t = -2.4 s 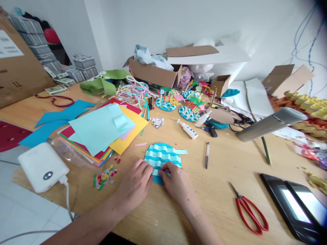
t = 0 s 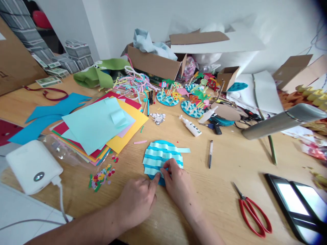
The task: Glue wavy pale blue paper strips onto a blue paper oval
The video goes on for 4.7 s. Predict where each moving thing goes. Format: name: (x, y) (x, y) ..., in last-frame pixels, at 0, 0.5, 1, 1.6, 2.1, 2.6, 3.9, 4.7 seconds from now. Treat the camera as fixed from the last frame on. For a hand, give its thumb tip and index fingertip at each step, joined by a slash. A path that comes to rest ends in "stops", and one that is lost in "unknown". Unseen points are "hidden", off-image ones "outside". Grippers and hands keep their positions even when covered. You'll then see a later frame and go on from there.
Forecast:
left hand: (149, 191)/(160, 176) (149, 190)/(159, 174) (147, 189)/(158, 177) (148, 189)/(157, 174) (152, 187)/(158, 172) (154, 187)/(157, 174) (167, 200)/(173, 188) (154, 184)/(159, 175)
right hand: (165, 169)/(163, 168) (165, 167)/(165, 168) (168, 170)/(167, 167) (167, 169)/(168, 168) (173, 173)/(173, 170) (180, 176)/(177, 173) (174, 175)/(173, 169) (173, 176)/(173, 170)

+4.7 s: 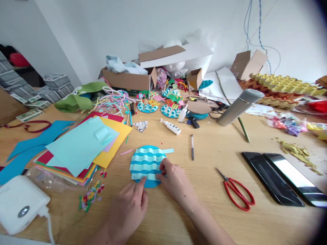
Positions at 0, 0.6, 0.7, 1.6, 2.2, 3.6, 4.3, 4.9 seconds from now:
left hand: (142, 188)/(147, 179) (140, 191)/(147, 180) (141, 190)/(147, 180) (145, 187)/(147, 179) (141, 190)/(148, 177) (144, 202)/(156, 181) (147, 200)/(155, 180) (145, 198)/(153, 179)

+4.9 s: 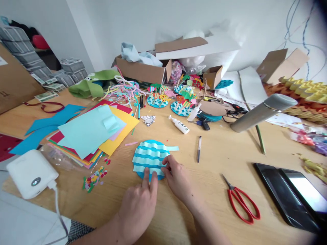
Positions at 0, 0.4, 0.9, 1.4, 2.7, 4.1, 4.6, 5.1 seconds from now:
left hand: (144, 190)/(154, 174) (143, 192)/(156, 174) (147, 192)/(156, 174) (149, 190)/(155, 174) (148, 190)/(155, 174) (147, 189)/(154, 174) (148, 186)/(155, 173) (150, 187)/(156, 173)
right hand: (165, 169)/(163, 165) (165, 171)/(162, 165) (164, 171)/(161, 166) (164, 171)/(161, 166) (166, 167)/(163, 164) (166, 172)/(156, 165) (171, 178)/(166, 174) (169, 177)/(169, 173)

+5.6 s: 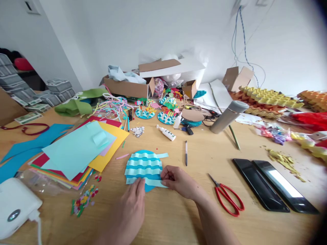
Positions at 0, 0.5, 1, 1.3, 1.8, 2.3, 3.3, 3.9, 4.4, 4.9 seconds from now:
left hand: (137, 194)/(144, 180) (135, 193)/(143, 178) (132, 194)/(142, 179) (131, 195)/(142, 179) (129, 197)/(141, 180) unknown
right hand: (164, 184)/(162, 180) (163, 183)/(160, 180) (157, 190)/(147, 187) (156, 189)/(148, 188) (156, 192)/(148, 189) (156, 192)/(149, 190) (156, 193)/(150, 191) (156, 194)/(149, 189) (163, 187)/(153, 174) (162, 178)/(155, 169)

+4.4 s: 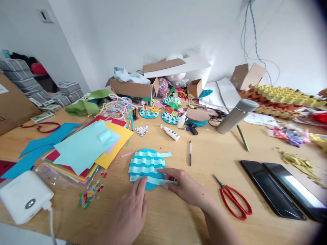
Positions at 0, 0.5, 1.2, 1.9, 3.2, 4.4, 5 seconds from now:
left hand: (141, 196)/(147, 179) (142, 198)/(158, 178) (147, 202)/(157, 185) (151, 202)/(157, 186) (152, 202)/(160, 182) stops
right hand: (165, 186)/(156, 173) (165, 177)/(158, 168) (168, 177)/(162, 168) (167, 179)/(167, 179) (164, 177)/(166, 177) stops

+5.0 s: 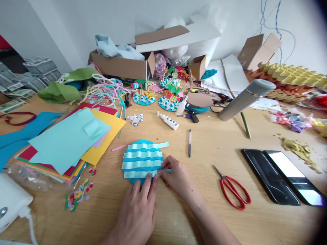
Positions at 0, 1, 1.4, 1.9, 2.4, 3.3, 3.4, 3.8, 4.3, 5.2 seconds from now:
left hand: (148, 197)/(157, 177) (149, 197)/(156, 177) (148, 197)/(156, 177) (147, 198)/(156, 177) (147, 196)/(154, 184) (152, 194)/(156, 183) (152, 194)/(156, 183) (151, 195)/(153, 188) (151, 195)/(154, 187) (151, 194)/(152, 191)
right hand: (161, 171)/(163, 168) (167, 185)/(158, 174) (164, 183)/(156, 174) (163, 184)/(157, 175) (164, 184)/(157, 172) (162, 183)/(155, 175) (161, 183)/(154, 175) (165, 185)/(156, 173) stops

